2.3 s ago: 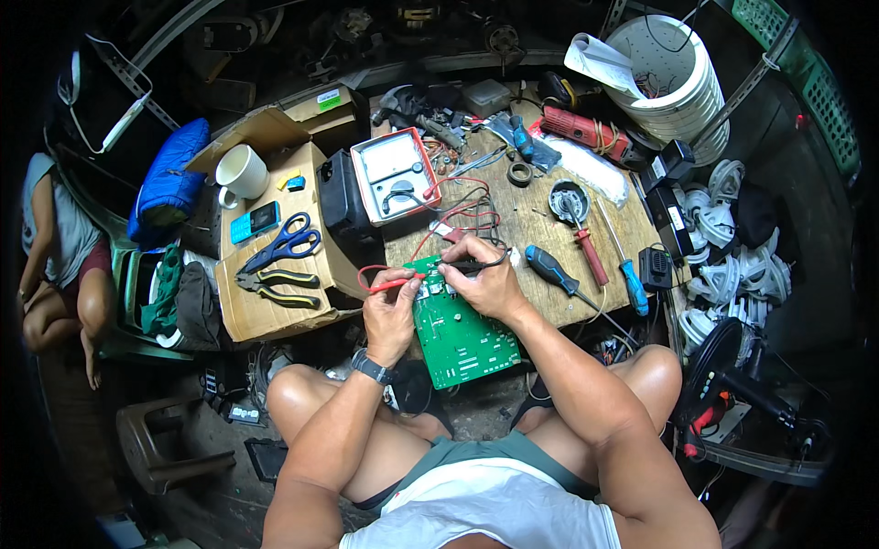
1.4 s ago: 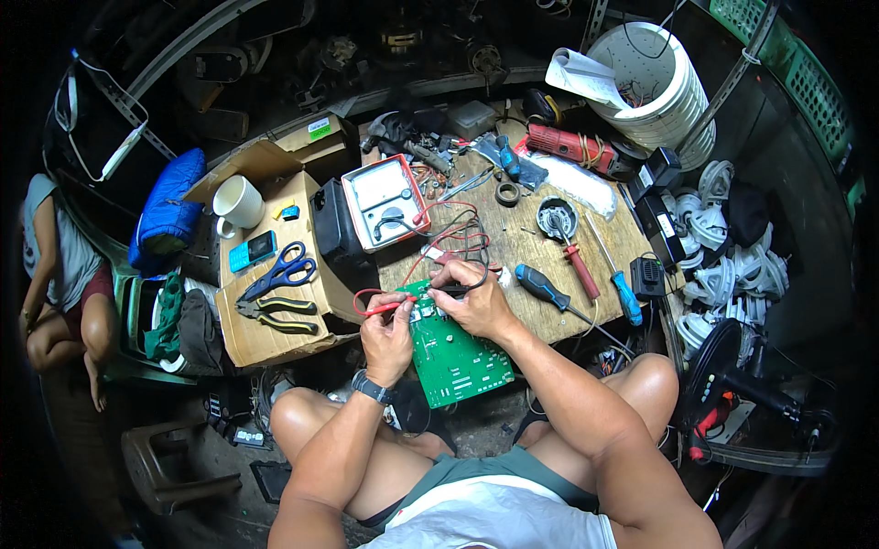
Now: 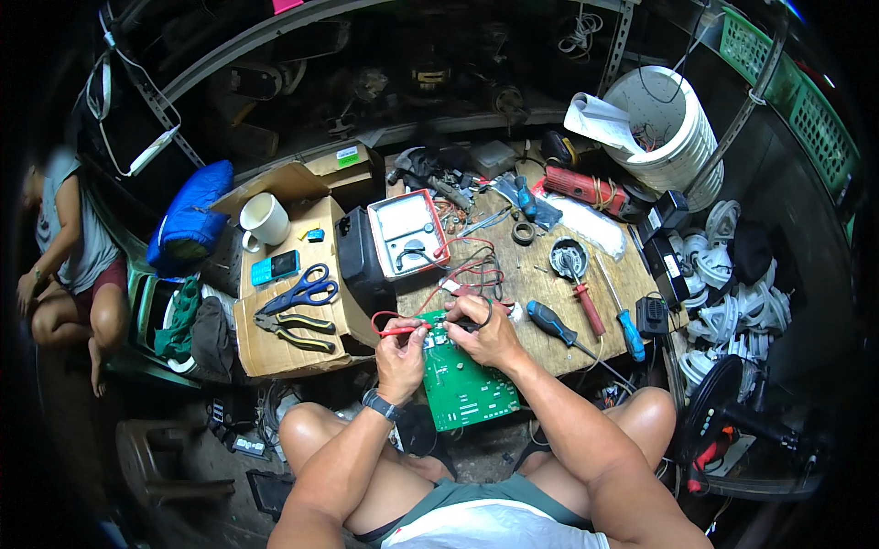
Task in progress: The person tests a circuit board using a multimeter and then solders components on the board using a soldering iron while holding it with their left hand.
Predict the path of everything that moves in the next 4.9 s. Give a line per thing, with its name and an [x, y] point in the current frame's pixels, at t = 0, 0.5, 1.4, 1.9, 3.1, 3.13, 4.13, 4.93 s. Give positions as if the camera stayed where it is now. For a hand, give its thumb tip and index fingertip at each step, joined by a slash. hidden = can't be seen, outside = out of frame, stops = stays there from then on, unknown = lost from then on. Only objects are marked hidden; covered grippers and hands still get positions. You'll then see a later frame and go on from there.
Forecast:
red multimeter probe: [401, 331] [405, 330] [409, 324] [408, 321] [421, 311] [421, 310] [424, 309] [424, 297]
black multimeter probe: [464, 324] [467, 323] [469, 320] [470, 318] [476, 312] [476, 311] [476, 317] [504, 323]
left hand: [423, 328]/[419, 325] [427, 327]/[423, 324] [428, 324]/[425, 321] [428, 323]/[426, 320] [438, 316]/[434, 312] [438, 316]/[435, 312] [440, 316]/[436, 312] [437, 303]/[433, 300]
right hand: [450, 327]/[455, 316] [453, 327]/[459, 320] [453, 324]/[460, 317] [453, 322]/[458, 314] [460, 316]/[467, 311] [461, 317]/[467, 311] [460, 320]/[467, 314] [483, 329]/[490, 322]

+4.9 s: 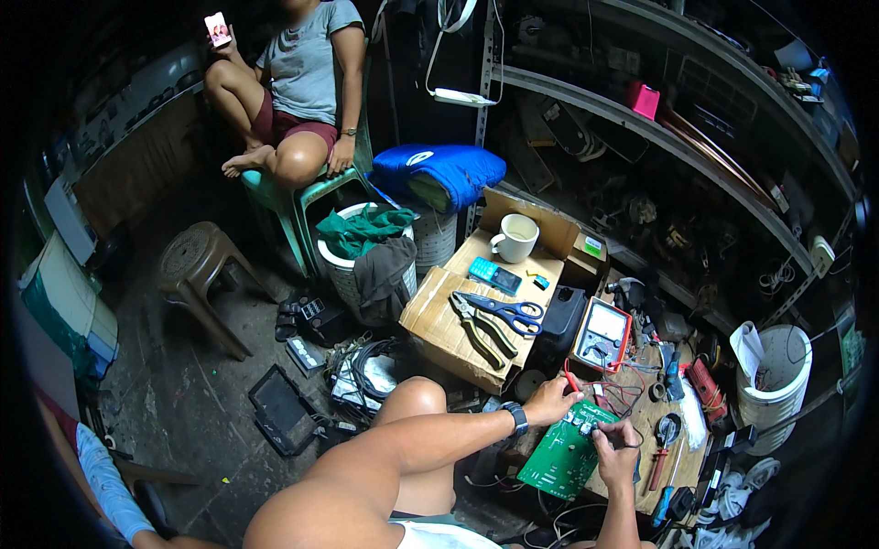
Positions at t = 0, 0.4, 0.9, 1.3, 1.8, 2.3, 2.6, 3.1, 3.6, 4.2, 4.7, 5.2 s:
red multimeter probe: [573, 383] [577, 387] [581, 391] [582, 389] [583, 387] [585, 387] [585, 382] [587, 382] [590, 384] [597, 386] [593, 391] [601, 385]

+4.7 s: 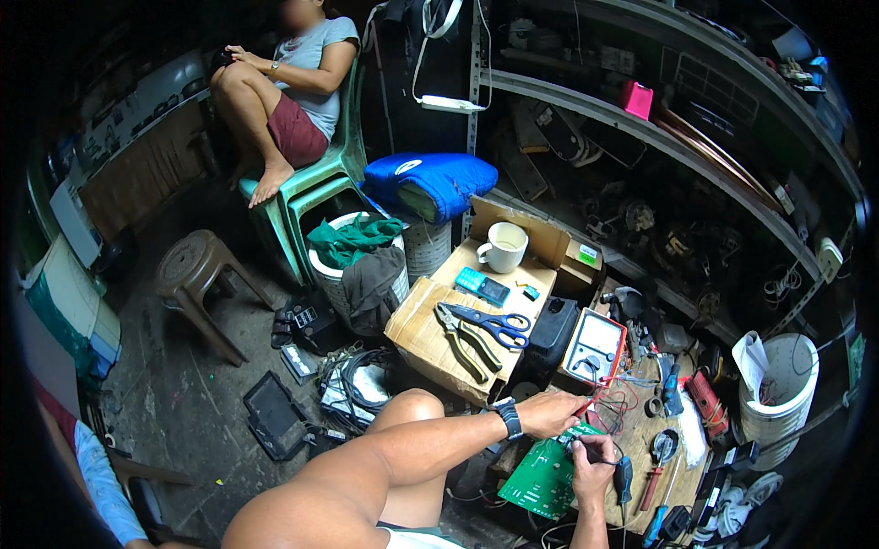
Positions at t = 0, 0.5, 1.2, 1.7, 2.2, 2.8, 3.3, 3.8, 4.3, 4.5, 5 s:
red multimeter probe: [584, 408] [593, 401] [598, 399] [605, 399] [599, 410] [578, 405] [582, 408] [578, 405] [576, 407] [581, 411] [566, 408]
left hand: [576, 421]/[580, 409] [581, 419]/[583, 408] [591, 413]/[584, 403] [592, 416]/[597, 400] [593, 422]/[592, 407] [580, 422]/[580, 410] [580, 425]/[581, 409] [578, 422]/[579, 406] [577, 423]/[579, 413] [577, 426]/[579, 417] [569, 423]/[571, 417]

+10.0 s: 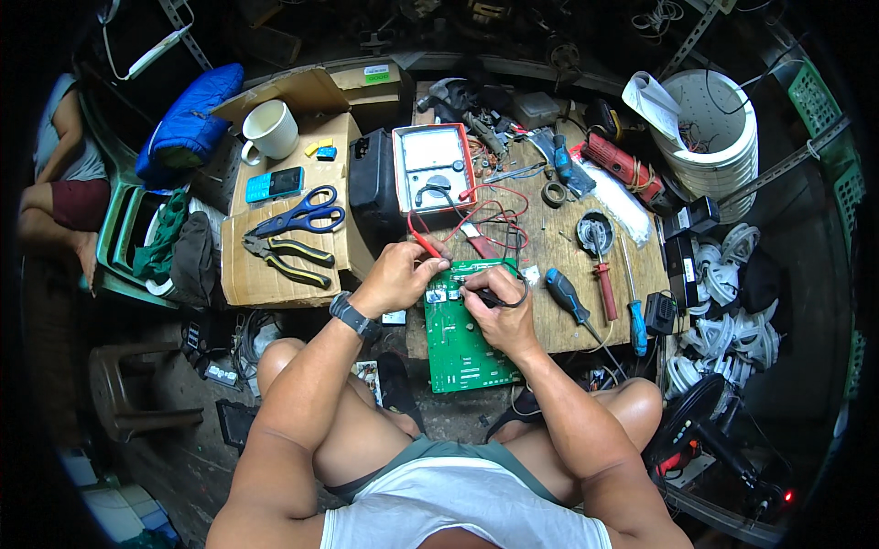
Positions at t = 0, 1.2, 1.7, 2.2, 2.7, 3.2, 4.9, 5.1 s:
red multimeter probe: [427, 246] [425, 247] [427, 249] [428, 248] [429, 249] [428, 249] [419, 292] [420, 293]
black multimeter probe: [486, 296] [487, 297] [486, 297] [486, 296] [487, 296] [487, 296] [492, 271] [491, 271]
left hand: [443, 263]/[442, 259] [441, 263]/[442, 260] [442, 267]/[444, 262] [442, 265]/[442, 261] [442, 265]/[443, 261] [443, 265]/[443, 259] [439, 289]/[440, 280] [438, 290]/[441, 280]
right hand: [471, 292]/[473, 287] [470, 291]/[473, 286] [466, 293]/[473, 288] [468, 291]/[474, 286] [467, 291]/[473, 285] [468, 291]/[474, 286] [468, 272]/[474, 268] [468, 273]/[474, 269]

